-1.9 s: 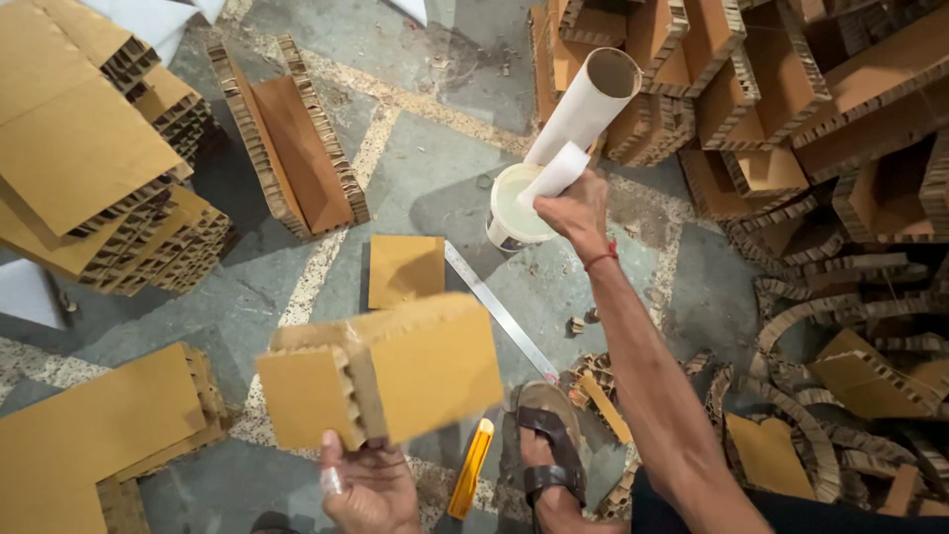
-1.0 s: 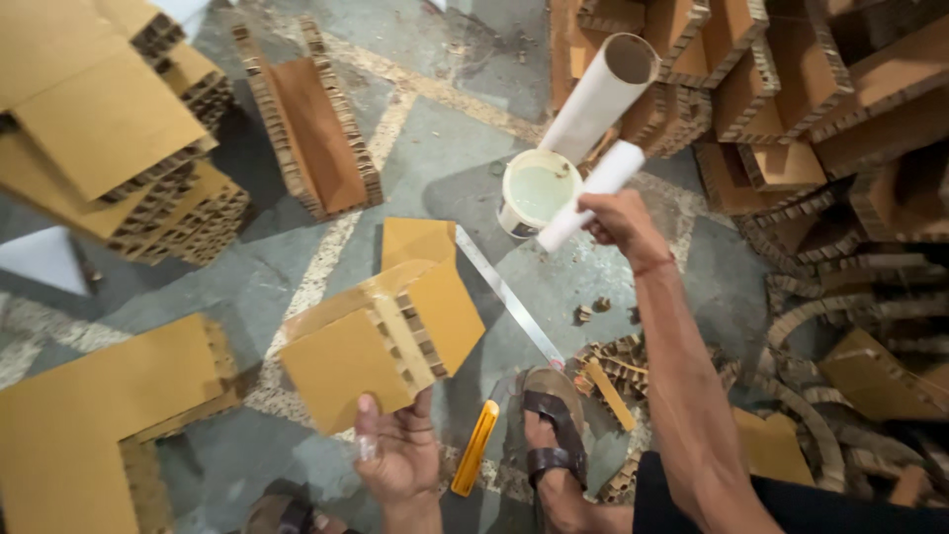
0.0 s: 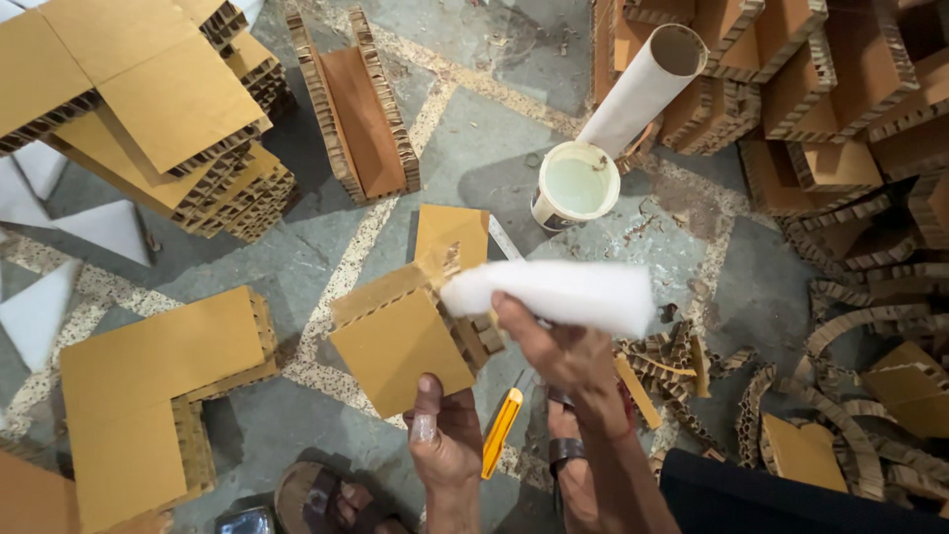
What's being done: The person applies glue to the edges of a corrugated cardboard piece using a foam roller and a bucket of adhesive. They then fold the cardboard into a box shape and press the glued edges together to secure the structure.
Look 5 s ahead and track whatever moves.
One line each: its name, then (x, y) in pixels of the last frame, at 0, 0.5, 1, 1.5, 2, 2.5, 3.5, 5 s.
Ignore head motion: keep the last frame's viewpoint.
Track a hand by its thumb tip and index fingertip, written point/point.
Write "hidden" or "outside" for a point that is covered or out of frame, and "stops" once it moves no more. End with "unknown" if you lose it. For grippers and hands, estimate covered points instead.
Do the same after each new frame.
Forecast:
white foam glue applicator: (552, 294) (554, 313) (558, 281) (598, 304) (601, 337) (664, 318) (453, 365) (439, 357)
folding two-panel cardboard piece: (415, 335) (409, 335) (418, 338) (418, 331) (413, 324) (384, 360) (419, 352) (416, 350)
left hand: (423, 379)/(417, 351) (422, 386)/(407, 356) (431, 387)/(417, 352) (420, 388)/(414, 357) (405, 389)/(404, 352) (364, 410)/(365, 385) (409, 395)/(406, 395) (400, 391)/(405, 392)
right hand: (501, 302)/(500, 288) (511, 342)/(514, 321) (515, 305)/(518, 287) (539, 328)/(546, 307) (550, 373)/(551, 350) (614, 330)/(610, 327) (427, 372)/(433, 363) (426, 379)/(425, 364)

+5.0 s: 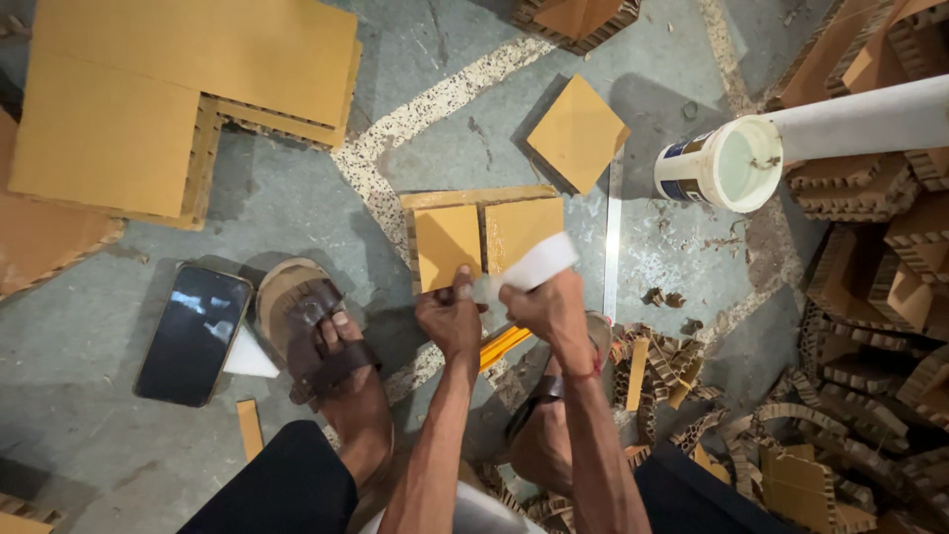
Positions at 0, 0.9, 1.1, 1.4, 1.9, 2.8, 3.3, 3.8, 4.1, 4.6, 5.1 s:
white foam glue applicator: (534, 266) (550, 225) (547, 270) (651, 279) (650, 288) (797, 292) (819, 178) (933, 184) (853, 190) (797, 240) (746, 286)
folding two-panel cardboard piece: (483, 237) (480, 235) (485, 240) (469, 251) (435, 231) stops
small square cardboard piece: (577, 133) (577, 133) (577, 133) (577, 133) (577, 133) (583, 170) (613, 210) (576, 214) (574, 236) (569, 264) (557, 199)
left hand: (463, 269)/(463, 272) (466, 266)/(461, 275) (465, 270)/(460, 269) (448, 255)/(399, 178) (426, 199)/(394, 150) (582, 145)/(595, 123) (622, 240)/(621, 245) (589, 211)/(567, 185) (577, 252)/(557, 212) (564, 232)/(552, 232) (581, 200)/(538, 160)
right hand: (509, 278)/(513, 262) (512, 231)/(518, 222) (514, 290)/(523, 266) (616, 271)/(606, 269) (620, 276)/(611, 279) (763, 264)/(766, 269) (791, 186)/(807, 176) (881, 182)/(868, 187) (816, 198)/(809, 207) (788, 238)/(780, 241) (695, 284)/(698, 284)

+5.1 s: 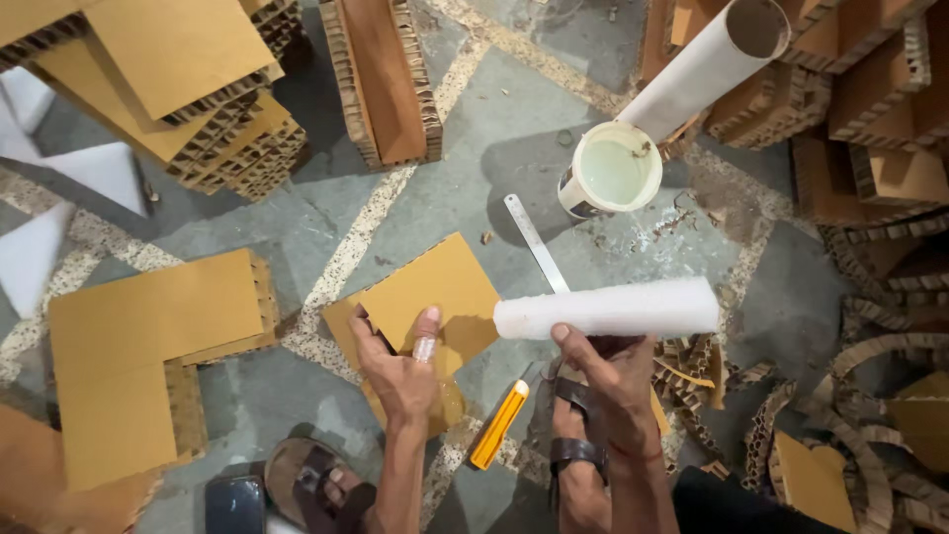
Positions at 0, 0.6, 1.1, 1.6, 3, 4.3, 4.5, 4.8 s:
white foam glue applicator: (608, 310) (577, 337) (551, 360) (555, 291) (596, 318) (534, 311) (567, 317) (540, 292)
small square cardboard piece: (433, 304) (411, 311) (420, 314) (446, 325) (455, 326) (462, 332) (460, 332) (475, 338)
left hand: (432, 310)/(384, 294) (410, 318)/(359, 300) (421, 323)/(393, 310) (449, 329)/(419, 307) (437, 334)/(412, 304) (453, 336)/(426, 303) (453, 334)/(426, 303) (463, 339)/(440, 307)
right hand: (562, 332)/(568, 328) (524, 345)/(535, 324) (504, 341)/(511, 324) (502, 279)/(508, 273) (539, 314)/(550, 293) (507, 305)/(504, 284) (530, 311)/(525, 299) (497, 293)/(487, 273)

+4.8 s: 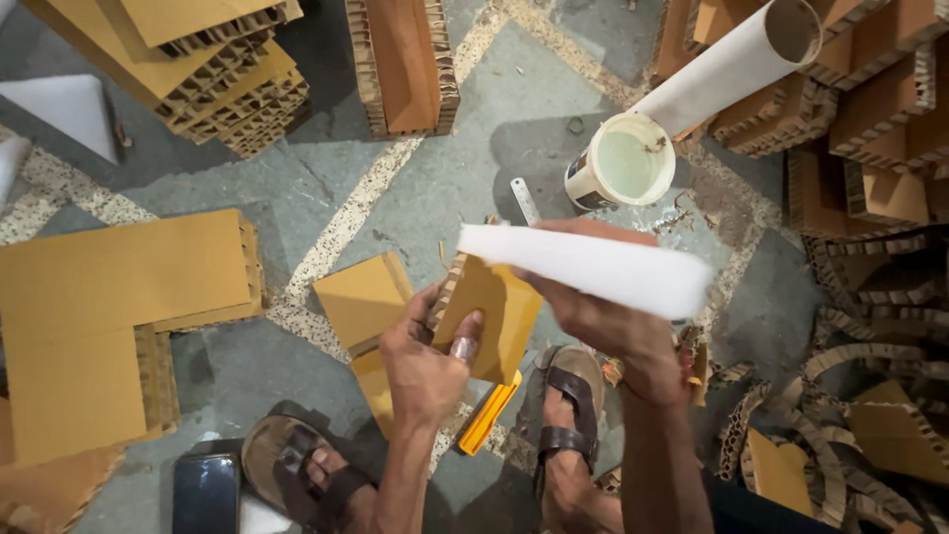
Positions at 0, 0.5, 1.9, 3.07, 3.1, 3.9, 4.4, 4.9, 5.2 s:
white foam glue applicator: (586, 267) (638, 290) (577, 315) (640, 236) stops
folding two-panel cardboard piece: (371, 326) (371, 326) (371, 326) (371, 326) (371, 326) (371, 326) (324, 347) (315, 352) (312, 358)
small square cardboard piece: (486, 314) (474, 306) (437, 281) (437, 276) (436, 276) (422, 243) (453, 318) (441, 344) (445, 351)
left hand: (476, 315)/(454, 280) (464, 311)/(443, 282) (418, 302)/(394, 283) (412, 294)/(401, 280) (408, 294)/(399, 280) (317, 358)/(273, 370) (371, 379)/(332, 381) (376, 380)/(357, 384) (377, 383)/(352, 383)
right hand: (530, 267)/(526, 244) (555, 293)/(554, 273) (527, 321)/(533, 303) (615, 278)/(603, 280) (604, 283)/(595, 288) (455, 263)/(454, 231) (469, 328)/(484, 314) (453, 359)/(467, 337) (459, 368)/(474, 347)

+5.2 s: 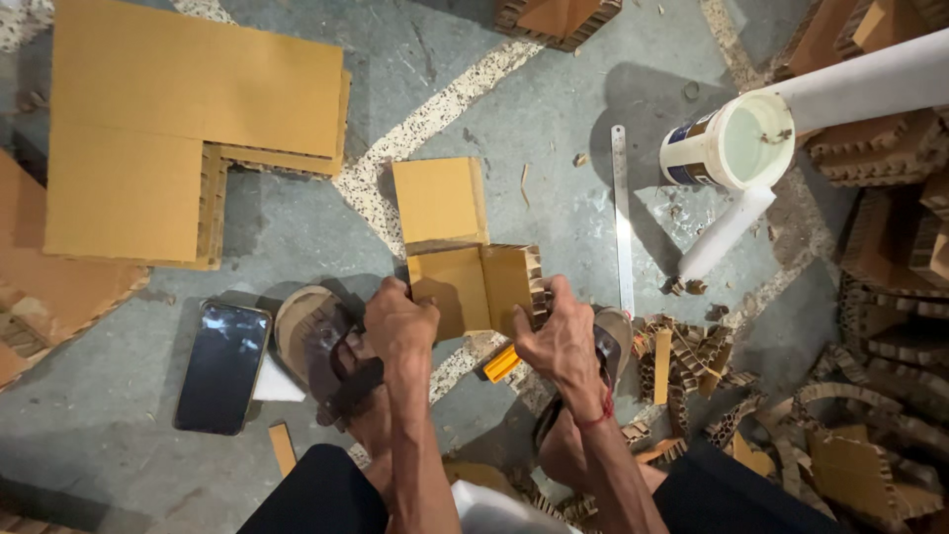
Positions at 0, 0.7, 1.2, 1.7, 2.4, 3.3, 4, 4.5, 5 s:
folding two-panel cardboard piece: (446, 246) (444, 242) (448, 247) (441, 238) (450, 240) (442, 238) (454, 234) (434, 236) (431, 234)
small square cardboard piece: (513, 288) (504, 287) (503, 288) (493, 276) (492, 282) (511, 279) (511, 273) (502, 274) (485, 269)
left hand: (430, 296)/(404, 288) (430, 297)/(409, 282) (432, 296)/(416, 283) (422, 299)/(399, 286) (417, 302)/(399, 291) (393, 303)/(389, 287) (408, 292)/(404, 286) (399, 297)/(392, 285) (401, 269)/(375, 263)
right hand: (523, 308)/(543, 293) (505, 306)/(520, 291) (503, 307)/(512, 304) (502, 312)/(516, 286) (500, 309)/(523, 288) (510, 319)/(535, 298) (508, 310)/(538, 290) (504, 303)/(527, 294) (488, 307)/(504, 295)

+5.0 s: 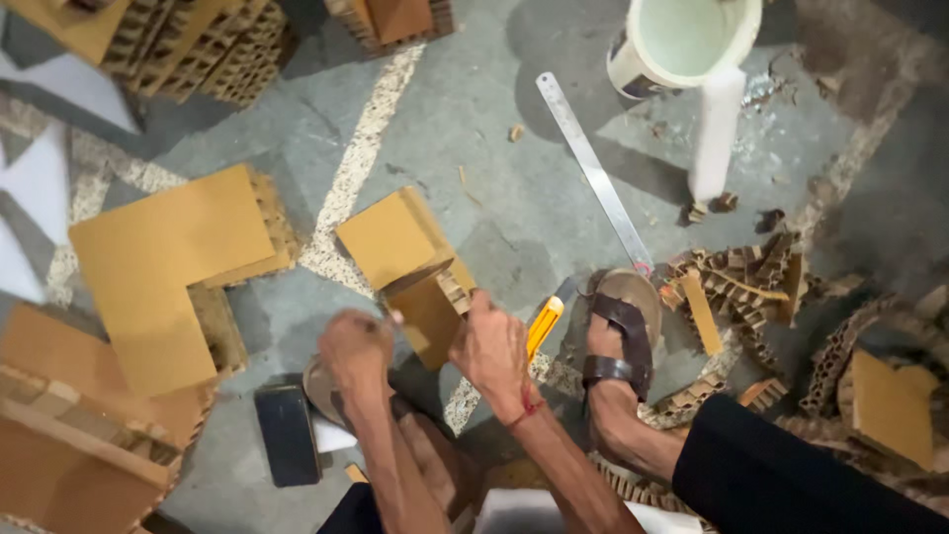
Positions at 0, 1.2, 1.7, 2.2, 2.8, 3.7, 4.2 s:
folding two-panel cardboard piece: (411, 273) (416, 324) (420, 324) (424, 317) (432, 299) stops
left hand: (394, 316)/(371, 321) (400, 327)/(421, 292) (406, 323)/(433, 278) (442, 315)/(441, 277) (456, 288)/(440, 258) (461, 294)/(446, 266) (463, 293)/(435, 225)
right hand: (468, 328)/(478, 311) (453, 331)/(462, 316) (449, 322)/(461, 316) (446, 320)/(465, 310) (451, 324)/(468, 301) (462, 330)/(477, 307) (463, 328)/(482, 304)

